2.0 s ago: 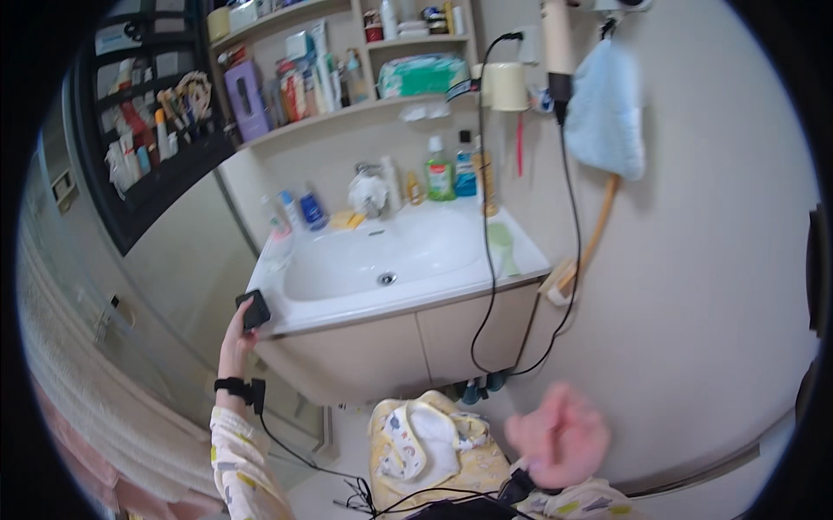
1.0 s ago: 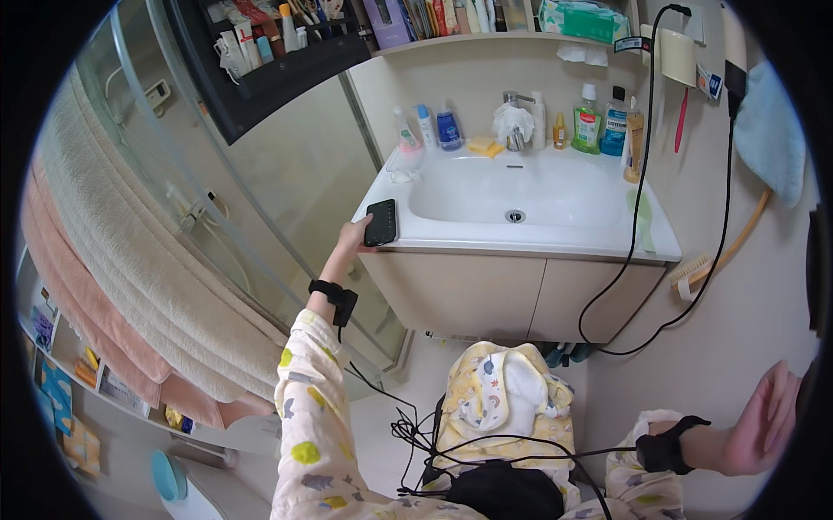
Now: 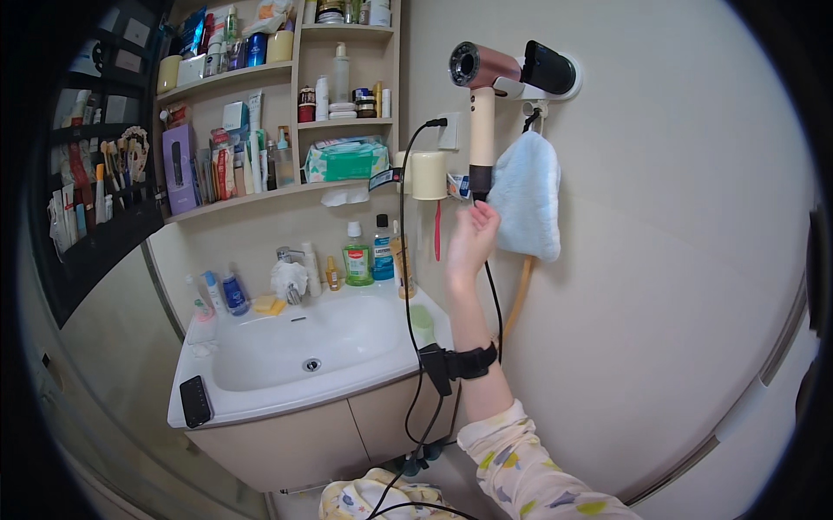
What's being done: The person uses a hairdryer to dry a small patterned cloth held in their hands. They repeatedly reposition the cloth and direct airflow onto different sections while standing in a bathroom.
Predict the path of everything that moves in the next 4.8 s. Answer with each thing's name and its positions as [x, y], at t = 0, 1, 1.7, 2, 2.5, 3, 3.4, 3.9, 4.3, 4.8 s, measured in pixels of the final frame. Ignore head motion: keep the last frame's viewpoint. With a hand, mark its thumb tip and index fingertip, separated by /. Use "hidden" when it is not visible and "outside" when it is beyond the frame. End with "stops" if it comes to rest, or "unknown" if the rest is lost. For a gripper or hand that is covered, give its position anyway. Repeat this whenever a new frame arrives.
rose-pink hairdryer: [483, 88] [484, 83] [412, 294] [461, 385] [460, 458] [427, 479] [407, 507] outside outside outside
small white patterned cloth with yellow trim: [380, 497] [380, 497] [380, 497] outside outside outside outside outside stops
right hand: [461, 208]/[477, 201] [465, 124]/[489, 127] [439, 316]/[424, 308] [484, 438]/[475, 411] [483, 469]/[461, 475] [454, 487]/[435, 496] [436, 514]/[422, 517] outside outside outside

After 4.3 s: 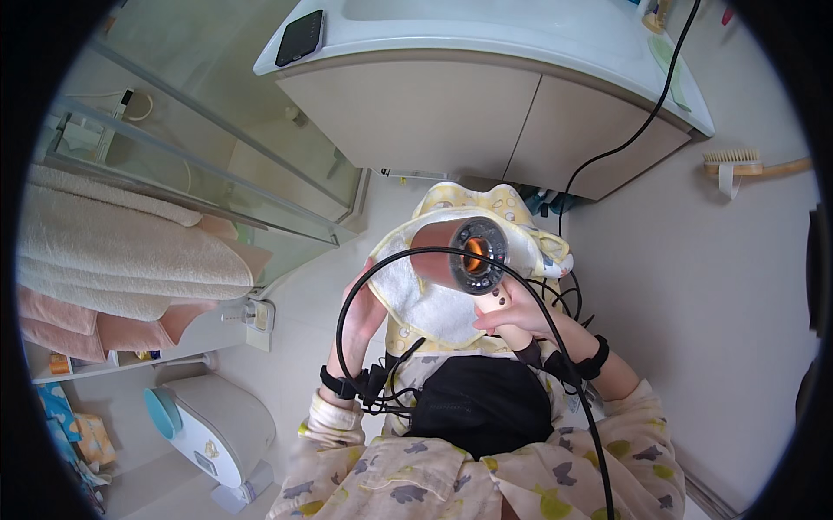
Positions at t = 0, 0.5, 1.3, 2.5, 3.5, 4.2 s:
rose-pink hairdryer: [463, 265] [453, 252] [441, 253] [521, 281] [500, 277] [523, 282]
small white patterned cloth with yellow trim: [432, 289] [428, 284] [435, 285] [468, 278] [458, 281] [473, 273]
left hand: [367, 261]/[391, 252] [364, 260]/[391, 249] [357, 260]/[388, 248] [462, 277]/[459, 264] [411, 236]/[451, 244] [451, 215]/[489, 234]
right hand: [476, 325]/[471, 292] [467, 308]/[460, 282] [455, 304]/[448, 279] [532, 323]/[527, 295] [512, 320]/[506, 300] [529, 322]/[530, 305]

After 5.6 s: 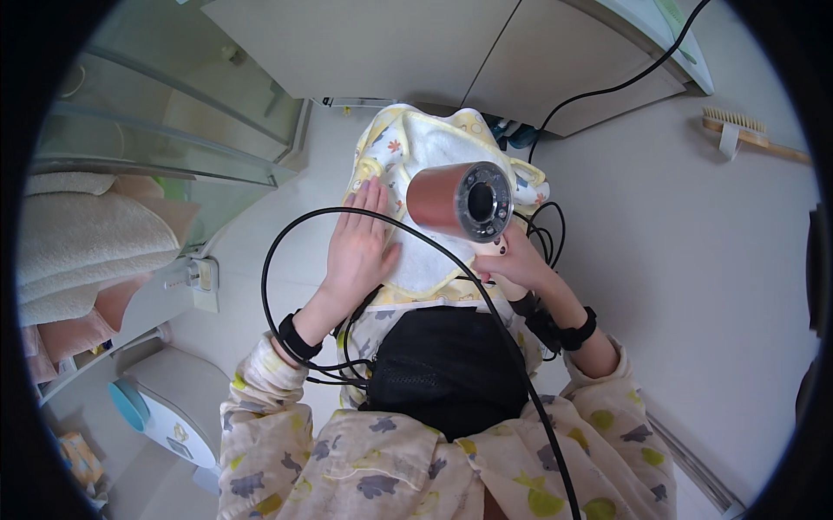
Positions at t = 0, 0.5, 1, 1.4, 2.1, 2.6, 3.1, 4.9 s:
rose-pink hairdryer: [462, 211] [443, 201] [444, 205] [439, 188] [384, 169] [376, 166] [370, 173] [385, 178]
small white patterned cloth with yellow trim: [419, 227] [396, 222] [399, 222] [389, 217] [386, 218] [382, 218] [376, 224] [384, 222]
left hand: [388, 237]/[381, 190] [346, 226]/[345, 190] [349, 198]/[348, 194] [313, 193]/[327, 185] [302, 192]/[327, 178] [295, 191]/[322, 176] [289, 192]/[319, 178] [321, 197]/[330, 189]
right hand: [476, 261]/[471, 237] [461, 257]/[453, 229] [460, 257]/[455, 229] [446, 248]/[444, 219] [398, 225]/[394, 206] [396, 223]/[385, 197] [390, 229]/[378, 202] [403, 237]/[394, 214]

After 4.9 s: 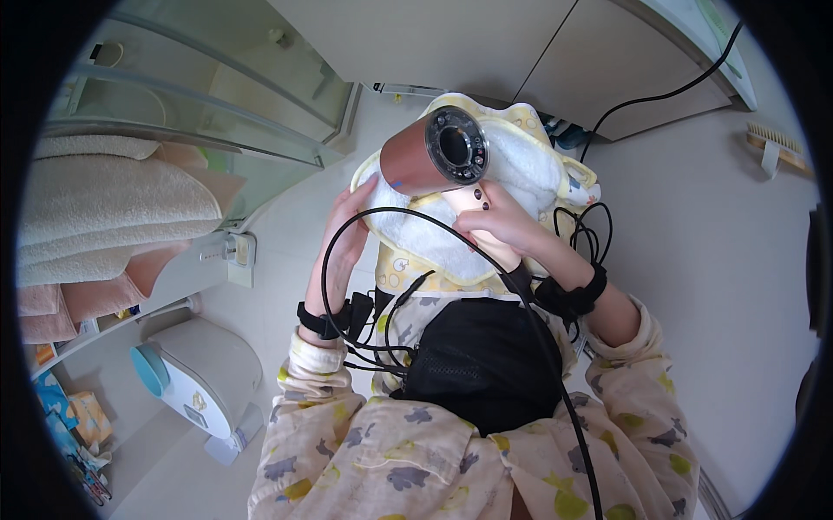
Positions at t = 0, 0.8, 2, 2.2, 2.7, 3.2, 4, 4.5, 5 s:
rose-pink hairdryer: [441, 164] [459, 165] [480, 168] [481, 166] [487, 169] [480, 182] [464, 183] [459, 182] [450, 180]
small white patterned cloth with yellow trim: [436, 208] [439, 211] [439, 207] [443, 205] [445, 203] [444, 207] [443, 220] stops
left hand: [374, 178]/[383, 171] [369, 202]/[373, 178] [363, 179]/[395, 168] [365, 172]/[401, 165] [385, 149]/[420, 147] [378, 157]/[413, 155] [386, 183]/[398, 170] [371, 179]/[382, 174] [363, 169]/[393, 160]
right hand: [456, 224]/[448, 200] [468, 225]/[464, 206] [486, 230]/[485, 210] [491, 228]/[487, 207] [485, 223]/[486, 199] [483, 232]/[488, 191] [479, 227]/[478, 196] [471, 229]/[469, 201] [461, 233]/[456, 204]

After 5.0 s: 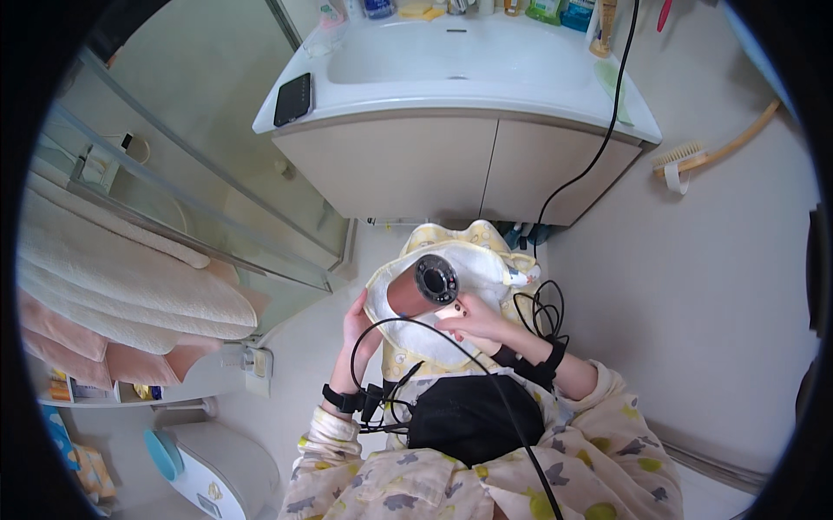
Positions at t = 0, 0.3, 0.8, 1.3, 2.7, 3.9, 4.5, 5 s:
rose-pink hairdryer: [427, 291] [421, 286] [418, 277] [431, 281] [436, 290] [439, 301] [447, 304] [456, 307]
small white patterned cloth with yellow trim: [432, 324] [431, 322] [426, 313] [427, 312] [429, 319] [423, 322] [418, 302] [421, 306]
left hand: [365, 289]/[386, 282] [365, 289]/[384, 283] [370, 282]/[386, 279] [365, 274]/[390, 268] [374, 295]/[397, 293] [381, 301]/[401, 299] [385, 303]/[408, 300] [385, 304]/[414, 298]
right hand: [438, 327]/[435, 308] [435, 319]/[429, 297] [429, 308]/[425, 281] [443, 317]/[439, 296] [450, 325]/[444, 309] [455, 334]/[454, 321] [459, 336]/[457, 321] [465, 342]/[465, 326]

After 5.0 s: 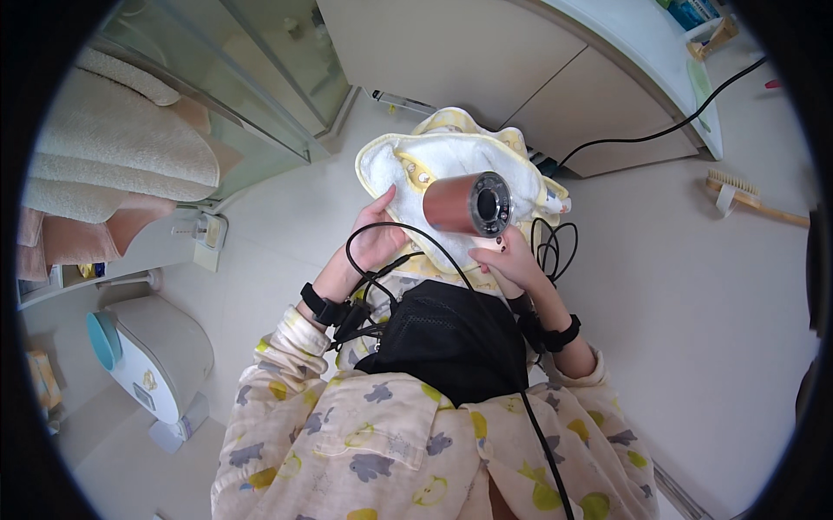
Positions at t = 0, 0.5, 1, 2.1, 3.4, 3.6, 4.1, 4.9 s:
rose-pink hairdryer: [470, 212] [475, 211] [472, 212] [468, 204] [470, 210] [474, 209] [476, 206] [501, 221]
small white patterned cloth with yellow trim: [429, 198] [431, 192] [431, 188] [426, 187] [431, 186] [433, 186] [433, 187] [444, 187]
left hand: [388, 184]/[423, 187] [384, 183]/[420, 184] [375, 181]/[412, 184] [378, 183]/[418, 188] [390, 189]/[420, 189] [395, 193]/[418, 188] [392, 189]/[429, 194] [413, 186]/[444, 189]
right hand: [470, 254]/[472, 235] [477, 249]/[479, 229] [477, 250]/[477, 232] [469, 247]/[470, 226] [476, 249]/[474, 231] [479, 246]/[479, 225] [479, 247]/[480, 228] [501, 259]/[502, 235]

